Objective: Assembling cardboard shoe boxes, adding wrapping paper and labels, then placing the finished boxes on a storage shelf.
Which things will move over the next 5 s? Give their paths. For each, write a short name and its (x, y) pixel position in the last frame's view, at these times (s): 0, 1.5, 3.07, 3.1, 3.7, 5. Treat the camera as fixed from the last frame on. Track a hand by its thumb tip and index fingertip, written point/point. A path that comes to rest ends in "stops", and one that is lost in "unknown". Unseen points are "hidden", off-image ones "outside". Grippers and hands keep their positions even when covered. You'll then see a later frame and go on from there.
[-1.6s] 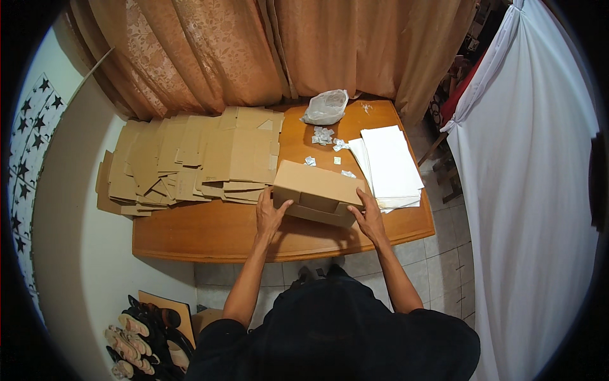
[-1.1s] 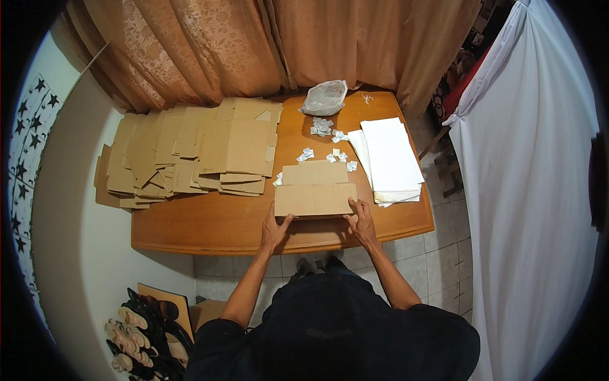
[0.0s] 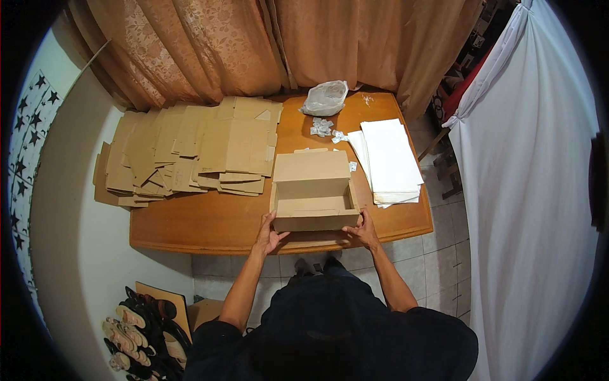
left hand: (273, 214)/(276, 213) (284, 225)/(277, 210) (382, 179)/(369, 176) (382, 177)/(369, 173) (376, 180)/(363, 173) (383, 196)/(372, 181)
right hand: (343, 228)/(353, 214) (341, 222)/(357, 199) (407, 185)/(414, 174) (407, 182)/(414, 172) (403, 180)/(413, 170) (414, 162)/(414, 159)

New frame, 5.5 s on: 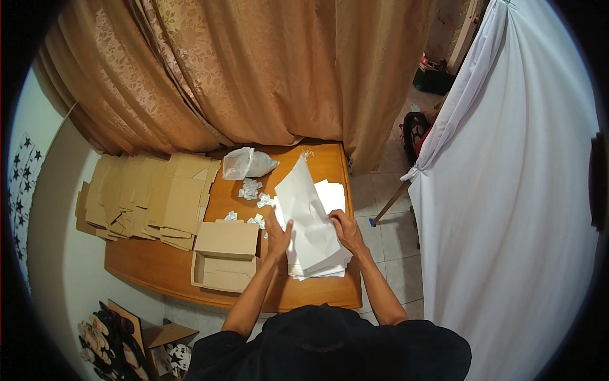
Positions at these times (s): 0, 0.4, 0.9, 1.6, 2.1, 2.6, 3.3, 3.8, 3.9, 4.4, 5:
white wrapping paper sheet: (307, 219) (290, 257) (251, 270) (223, 279) (226, 268) (217, 267) (230, 271) (234, 272) stops
left hand: (292, 222)/(274, 210) (252, 218)/(240, 205) (212, 262)/(214, 261) (195, 271)/(194, 272) (199, 259)/(197, 261) (194, 258)/(190, 251) (227, 278)/(227, 264) (227, 281)/(229, 274) (225, 276)/(226, 273) (225, 273)/(230, 269) (223, 274)/(235, 260)
right hand: (333, 219)/(332, 215) (326, 238)/(324, 234) (297, 251)/(301, 241) (273, 264)/(277, 263) (273, 253)/(278, 254) (266, 258)/(272, 251) (251, 277)/(249, 261) (249, 285)/(249, 278) (249, 282)/(250, 278) (254, 280)/(255, 276) (255, 277)/(250, 261)

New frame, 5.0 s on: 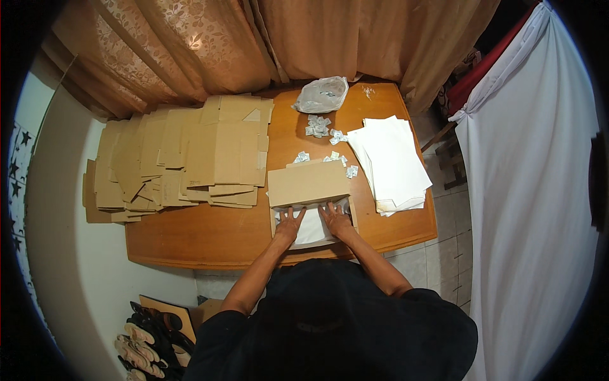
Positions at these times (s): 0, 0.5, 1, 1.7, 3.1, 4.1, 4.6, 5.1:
brown cardboard shoe box: (310, 201) (313, 201) (292, 210) (259, 214) (254, 214) (254, 214) (254, 214) (263, 213)
white wrapping paper sheet: (312, 226) (312, 226) (257, 234) stops
small white label packets: hidden hidden hidden (325, 189) (338, 200) (272, 225) (249, 236) (242, 232)
left hand: (291, 228)/(304, 209) (291, 213)/(288, 211) (260, 238)/(257, 232) (226, 236)/(219, 230) (332, 209)/(334, 204) (278, 228)/(277, 228) (260, 231)/(256, 226) (227, 210)/(218, 201)
right hand: (330, 223)/(321, 207) (343, 210)/(342, 197) (336, 215)/(334, 204) (305, 214)/(308, 201) (340, 207)/(340, 197) (284, 226)/(285, 222) (268, 228)/(268, 222) (287, 188)/(294, 173)

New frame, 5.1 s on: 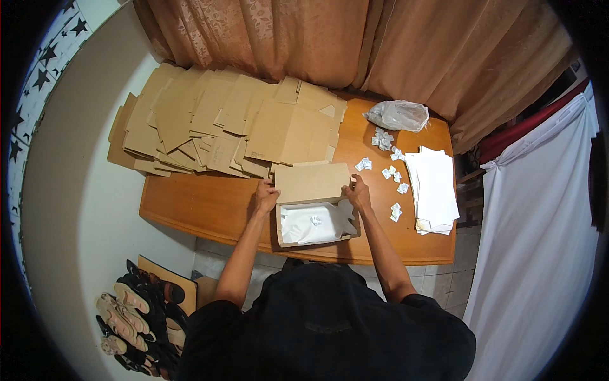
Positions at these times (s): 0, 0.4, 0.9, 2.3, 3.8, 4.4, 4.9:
brown cardboard shoe box: (316, 205) (316, 203) (316, 210) (315, 211) (308, 217) (299, 260) outside
left hand: (279, 192)/(270, 181) (279, 188)/(276, 180) (292, 218)/(291, 207) (304, 233)/(309, 227) (348, 248)/(320, 237) (317, 283)/(295, 281) outside
right hand: (345, 187)/(354, 175) (349, 184)/(353, 175) (341, 214)/(347, 197) (334, 232)/(329, 227) (345, 225)/(339, 200) (339, 266)/(324, 245) outside

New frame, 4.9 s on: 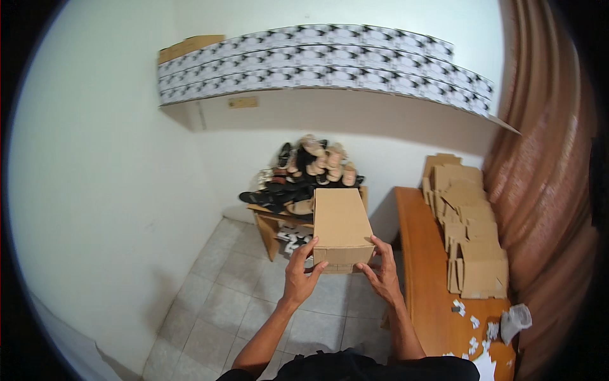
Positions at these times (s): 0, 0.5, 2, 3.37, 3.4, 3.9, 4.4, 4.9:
brown cardboard shoe box: (342, 229) (234, 171) (173, 60) (203, 39) stops
left hand: (325, 264)/(315, 239) (232, 209)/(216, 187) (175, 76)/(163, 54) (201, 52)/(194, 33) (202, 52)/(194, 33) (204, 49)/(195, 30) (203, 47)/(199, 37) (205, 49)/(201, 40)
right hand: (358, 266)/(370, 238) (263, 210)/(269, 174) (188, 71)/(184, 45) (211, 48)/(211, 26) (212, 48)/(212, 26) (212, 45)/(213, 24) (214, 42)/(213, 31) (217, 45)/(217, 34)

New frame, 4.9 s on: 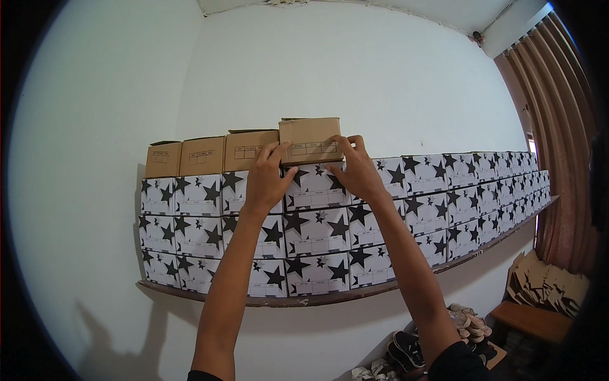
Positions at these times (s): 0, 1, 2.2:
left hand: (295, 171)/(289, 144) (313, 187)/(293, 156) (309, 286)/(295, 253)

